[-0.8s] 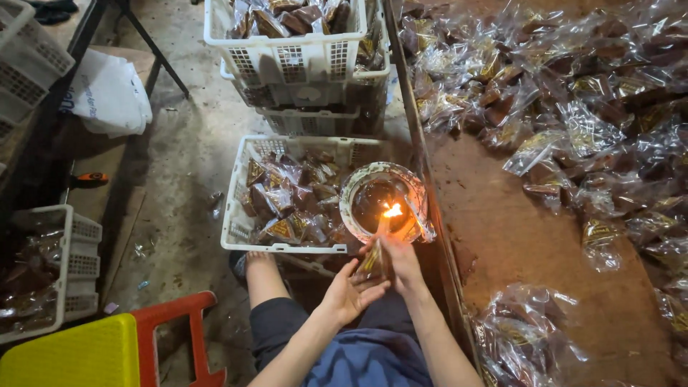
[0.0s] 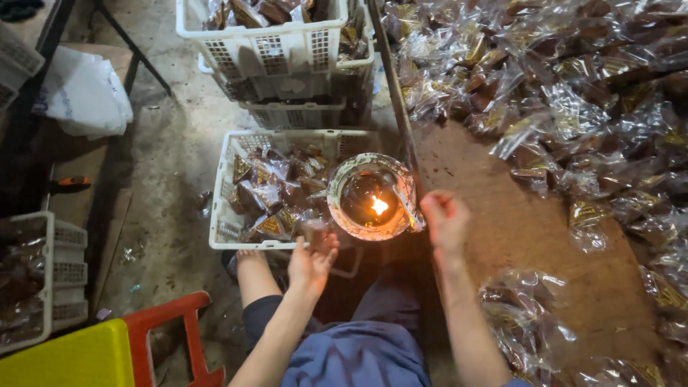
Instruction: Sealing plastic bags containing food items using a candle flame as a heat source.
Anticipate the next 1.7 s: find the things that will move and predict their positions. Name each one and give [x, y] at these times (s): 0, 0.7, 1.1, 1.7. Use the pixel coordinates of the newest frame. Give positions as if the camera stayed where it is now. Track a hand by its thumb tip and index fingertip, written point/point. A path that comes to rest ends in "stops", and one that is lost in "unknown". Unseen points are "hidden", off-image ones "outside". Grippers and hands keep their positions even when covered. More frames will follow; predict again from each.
clear plastic bag of brown food: [532, 172] [485, 188] [395, 287] [353, 249]
small clear bag with brown food wedge: hidden [496, 216] [490, 230] [490, 230]
left hand: [305, 235]/[324, 236] [333, 254]/[349, 259] [383, 270]/[398, 267] [361, 259]/[337, 230]
right hand: [429, 198]/[433, 193] [478, 197]/[487, 188] [400, 287]/[393, 268] [391, 245]/[387, 257]

